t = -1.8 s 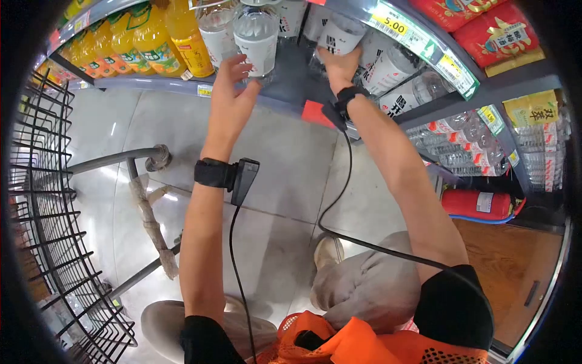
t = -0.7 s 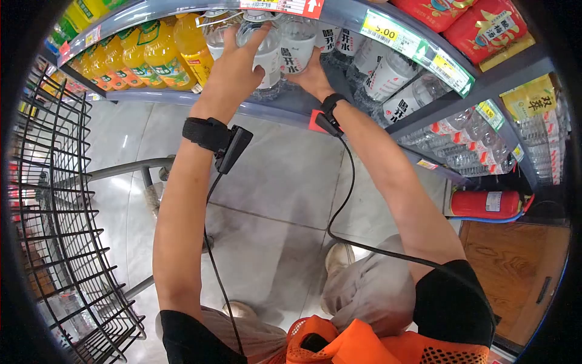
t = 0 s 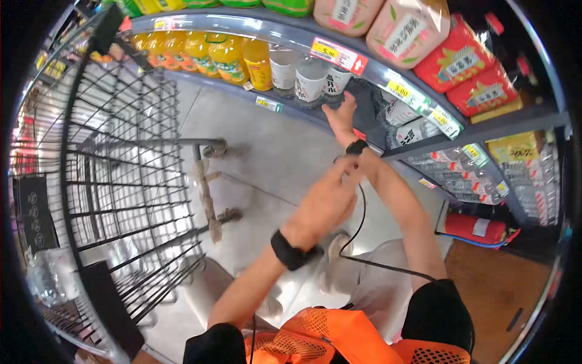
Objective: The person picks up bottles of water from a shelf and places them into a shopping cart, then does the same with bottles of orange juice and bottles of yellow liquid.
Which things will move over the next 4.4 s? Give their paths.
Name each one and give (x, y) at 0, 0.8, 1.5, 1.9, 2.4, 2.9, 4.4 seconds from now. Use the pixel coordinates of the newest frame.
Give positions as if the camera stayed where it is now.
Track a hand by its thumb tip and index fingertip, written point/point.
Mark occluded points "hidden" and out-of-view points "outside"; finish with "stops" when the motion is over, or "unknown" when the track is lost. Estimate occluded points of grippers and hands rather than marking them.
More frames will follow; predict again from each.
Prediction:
large clear water bottle with white label: hidden hidden hidden hidden (432, 304) (358, 152) (341, 90)

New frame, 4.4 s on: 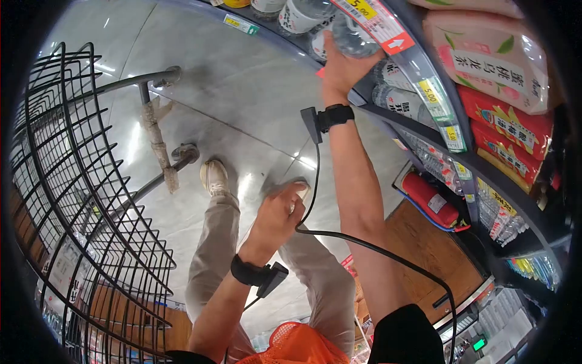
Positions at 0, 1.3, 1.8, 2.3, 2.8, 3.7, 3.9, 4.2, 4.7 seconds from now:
large clear water bottle with white label: (58, 294) (58, 294) (55, 298) hidden hidden (392, 290) (384, 241) (387, 170) (372, 99)
right hand: (322, 34)/(379, 33) (317, 282)/(317, 270) (340, 324)/(340, 315) outside unknown

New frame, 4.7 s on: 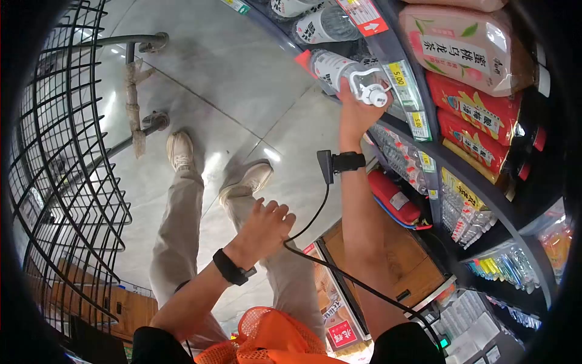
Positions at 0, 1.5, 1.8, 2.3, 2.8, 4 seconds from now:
large clear water bottle with white label: (344, 75) (342, 54) (347, 56) stops
left hand: (282, 228)/(288, 219) (264, 206)/(268, 196) (258, 218)/(263, 206) unknown
right hand: (341, 82)/(377, 81) (346, 50)/(360, 54) (338, 75)/(366, 74) (225, 328)/(231, 324) (292, 343)/(292, 335) (393, 355)/(421, 296)

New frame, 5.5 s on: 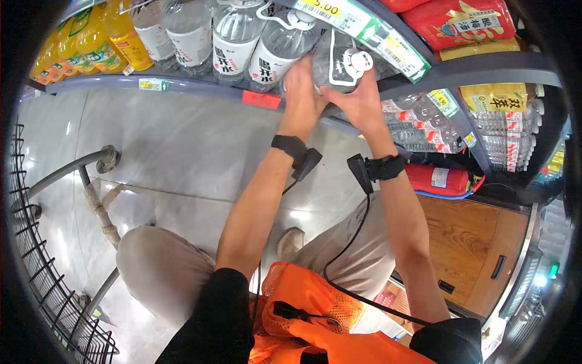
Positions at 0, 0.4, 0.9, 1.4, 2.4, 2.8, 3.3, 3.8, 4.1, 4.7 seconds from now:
large clear water bottle with white label: (336, 66) (336, 57) (323, 68) (328, 59) (326, 62) (321, 66) (318, 69) (325, 56) (330, 55) (335, 70)
left hand: (327, 90)/(309, 54) (326, 89)/(304, 59) (312, 98)/(297, 75) (314, 86)/(304, 59) (324, 77)/(313, 77) (323, 77)/(308, 78) (315, 91)/(299, 88) (328, 78)/(315, 54) (331, 80)/(317, 44) (319, 71)/(301, 51)
right hand: (321, 88)/(349, 50) (318, 58)/(358, 35) (328, 42)/(343, 30) (340, 52)/(346, 34) (346, 55)/(350, 36) (339, 55)/(342, 46) (337, 53)/(343, 35) (328, 62)/(336, 52) (339, 72)/(345, 64) (359, 88)/(371, 69)

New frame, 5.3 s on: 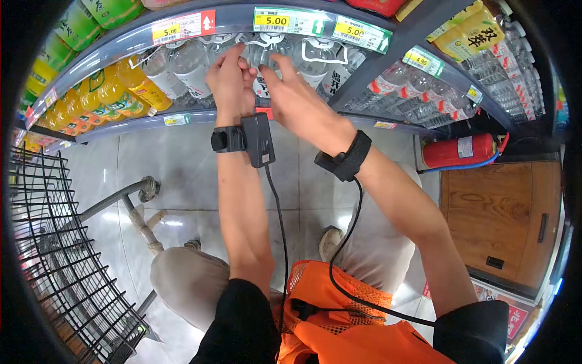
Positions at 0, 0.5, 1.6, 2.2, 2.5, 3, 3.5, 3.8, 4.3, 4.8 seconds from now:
large clear water bottle with white label: (221, 55) (221, 55) (238, 65) (227, 67) (232, 67) stops
large clear water bottle with white label: (166, 77) (166, 77) (166, 77) (166, 77) (175, 84) (170, 86) (149, 69) (158, 74) (173, 84) (171, 84)
left hand: (241, 45)/(244, 48) (292, 62)/(289, 73) (219, 56)/(216, 45) (208, 67)/(217, 43) (170, 64)/(166, 41) (174, 62)/(167, 38) (193, 45)/(190, 30) (185, 54)/(186, 46) (176, 55)/(172, 56) (165, 57)/(169, 52)
right hand: (280, 104)/(272, 78) (291, 115)/(288, 92) (240, 117)/(225, 86) (238, 114)/(223, 92) (238, 114)/(222, 88) (232, 124)/(214, 99) (234, 130)/(213, 111) (229, 117)/(211, 95) (230, 114)/(212, 93) (237, 113)/(215, 94)

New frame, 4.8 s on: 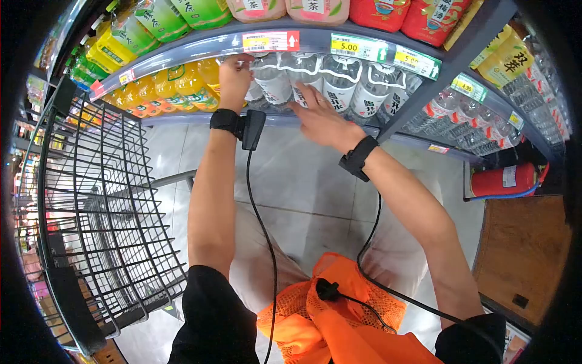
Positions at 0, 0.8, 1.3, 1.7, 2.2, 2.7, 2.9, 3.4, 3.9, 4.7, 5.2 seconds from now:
left hand: (248, 63)/(252, 59) (225, 66)/(220, 61) (210, 63)/(211, 61) (210, 65)/(200, 63) (214, 68)/(211, 64) (207, 63)/(207, 68) (204, 67)/(203, 72) (225, 78)/(224, 81) (299, 94)/(306, 95) unknown
right hand: (310, 121)/(293, 102) (306, 123)/(290, 110) (308, 127)/(292, 115) (307, 130)/(290, 118) (308, 134)/(298, 122) (309, 135)/(294, 122) (309, 136)/(297, 122) (317, 170)/(313, 168) (334, 177)/(333, 172) outside unknown

